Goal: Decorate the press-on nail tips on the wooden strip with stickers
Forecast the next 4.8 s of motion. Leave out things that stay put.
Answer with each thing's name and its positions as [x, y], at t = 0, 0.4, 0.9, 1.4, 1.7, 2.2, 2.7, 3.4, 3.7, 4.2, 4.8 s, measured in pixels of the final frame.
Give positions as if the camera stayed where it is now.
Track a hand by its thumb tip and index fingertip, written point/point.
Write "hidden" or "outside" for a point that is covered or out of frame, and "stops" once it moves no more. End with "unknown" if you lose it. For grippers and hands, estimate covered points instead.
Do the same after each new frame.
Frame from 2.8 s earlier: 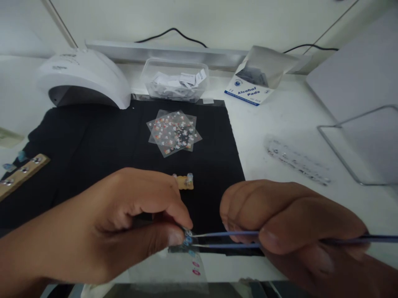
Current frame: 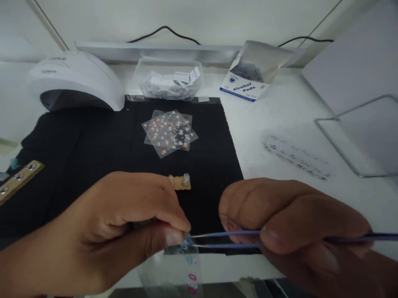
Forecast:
purple tweezers: [298, 239] hidden hidden hidden [295, 235] [294, 231] [290, 233] [290, 247] [290, 235] hidden hidden
clear sticker sheet with blue and pink stickers: [172, 267] [173, 263] [172, 262] [170, 261] [169, 259] [168, 260] [166, 259] [165, 252] [167, 253] [167, 254] [164, 252]
left hand: [185, 229]/[187, 241] [180, 223]/[188, 241] [181, 216]/[185, 236] [176, 216]/[179, 239] [181, 213]/[181, 236] [181, 221]/[178, 244] [181, 216]/[178, 240] [177, 211]/[175, 236] [179, 215]/[175, 240] [180, 213]/[177, 237] [179, 202]/[178, 227]

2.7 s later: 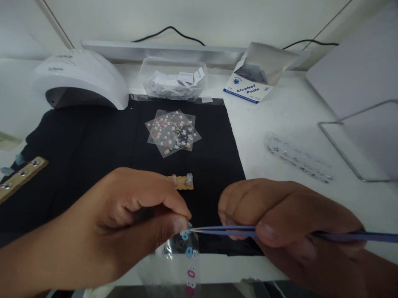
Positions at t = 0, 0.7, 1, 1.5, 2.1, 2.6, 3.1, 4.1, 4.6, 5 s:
purple tweezers: [297, 234] [297, 248] [297, 236] hidden hidden [297, 239] [295, 236] hidden hidden hidden
clear sticker sheet with blue and pink stickers: [172, 257] [171, 250] [172, 252] [172, 252] [170, 249] [170, 246] [171, 246] [172, 238] [133, 139] [140, 137]
wooden strip with five nail tips: [178, 182] [178, 182] [178, 182] [178, 182] [178, 182] [178, 182] [178, 182] [178, 182] [178, 182] [161, 187]
small blue flower sticker: hidden hidden hidden [188, 224] [187, 221] [187, 219] [187, 220] [193, 227] [194, 211] [190, 186]
left hand: [186, 215]/[183, 239] [182, 210]/[179, 235] [183, 214]/[179, 239] [184, 212]/[181, 236] [183, 201]/[182, 226] [181, 203]/[180, 230] [182, 208]/[180, 236] [181, 197]/[180, 219] [123, 113]/[118, 95] [173, 191]/[184, 185]
right hand: [292, 240]/[258, 244] [297, 258]/[255, 266] [303, 245]/[261, 240] unknown

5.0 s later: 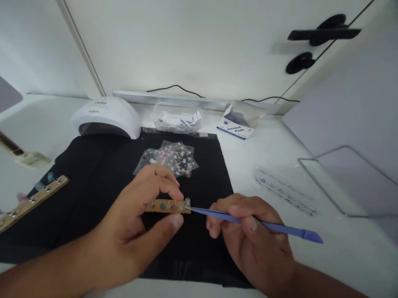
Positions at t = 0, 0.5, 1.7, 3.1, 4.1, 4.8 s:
purple tweezers: [256, 223] [242, 222] [235, 228] [235, 197] [233, 199] [236, 202]
wooden strip with five nail tips: [163, 206] [160, 204] [178, 205] [167, 204] [170, 204] [171, 206]
small blue flower sticker: [185, 207] [178, 208] hidden [180, 198] [181, 203] hidden
left hand: [173, 209]/[181, 203] [173, 203]/[173, 214] [158, 224]/[163, 239] [157, 204]/[168, 197] [174, 204]/[172, 202] [174, 203]/[175, 201]
right hand: [246, 213]/[231, 213] [240, 213]/[223, 214] [222, 227]/[204, 226] [215, 188]/[213, 189] [206, 193]/[205, 193] [210, 197]/[206, 194]

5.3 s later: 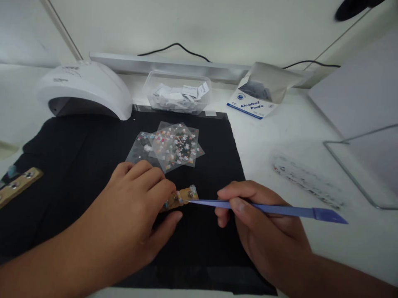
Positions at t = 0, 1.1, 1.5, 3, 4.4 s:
purple tweezers: [267, 209] [270, 211] [270, 211] [283, 173] [283, 174]
wooden strip with five nail tips: [172, 201] [186, 196] [185, 195] [181, 202] [164, 205]
left hand: [175, 204]/[175, 202] [170, 205]/[185, 206] [167, 203]/[186, 205] [171, 192]/[179, 205] [143, 154]/[150, 144]
right hand: [225, 196]/[221, 195] [225, 196]/[219, 198] [223, 194]/[219, 198] [258, 161]/[257, 163] [256, 158]/[255, 162]

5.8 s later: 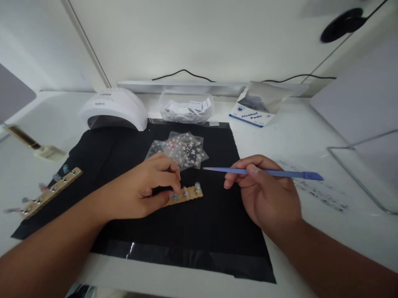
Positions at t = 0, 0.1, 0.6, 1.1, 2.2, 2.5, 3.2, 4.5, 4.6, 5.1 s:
purple tweezers: [262, 172] [261, 174] [265, 177] [267, 169] [264, 164] [262, 160] [252, 184] hidden hidden [290, 233]
clear sticker sheet with blue and pink stickers: [157, 151] [157, 151] [157, 151] [158, 152] [168, 147] [166, 147] [172, 153] [169, 214] [175, 213] [181, 218]
left hand: [168, 188]/[180, 198] [170, 189]/[182, 199] [172, 191]/[181, 203] [153, 153]/[157, 142] [167, 157]/[160, 137] [163, 154]/[161, 141] [163, 159]/[174, 141] [169, 201]/[178, 181] [171, 208]/[180, 191] [177, 215]/[185, 204]
right hand: [240, 162]/[238, 167] [238, 162]/[236, 169] [241, 165]/[239, 173] [253, 157]/[247, 163] [251, 152]/[246, 158] [254, 145]/[242, 138] [224, 173]/[212, 176] unknown

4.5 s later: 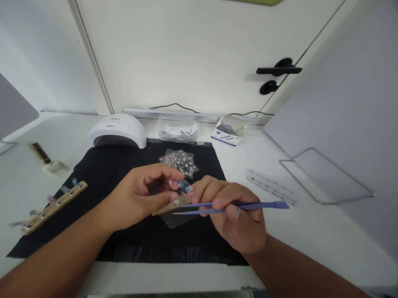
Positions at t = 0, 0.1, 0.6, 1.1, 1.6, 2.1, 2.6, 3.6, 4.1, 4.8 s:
purple tweezers: [231, 208] [237, 201] [245, 195] [235, 194] [231, 195] [227, 194] [225, 198] [218, 197] [215, 197] [216, 201]
clear sticker sheet with blue and pink stickers: [178, 204] [182, 202] [186, 207] [182, 204] [179, 208] [177, 214] [176, 218] [173, 235] [170, 240] [161, 247]
left hand: [178, 194]/[183, 179] [179, 199]/[184, 186] [182, 206]/[188, 198] [180, 205]/[186, 203] [177, 208]/[183, 212] [177, 215]/[183, 217] [176, 219]/[182, 223] [172, 227]/[177, 238] [168, 231]/[174, 244] [166, 227]/[172, 247]
right hand: [229, 206]/[215, 210] [237, 198]/[223, 202] [234, 201]/[220, 198] [237, 203]/[219, 197] [232, 205]/[214, 200] [225, 198]/[211, 202] [223, 203]/[209, 209] [216, 208]/[203, 214] [214, 207]/[202, 214] [209, 209]/[205, 223]

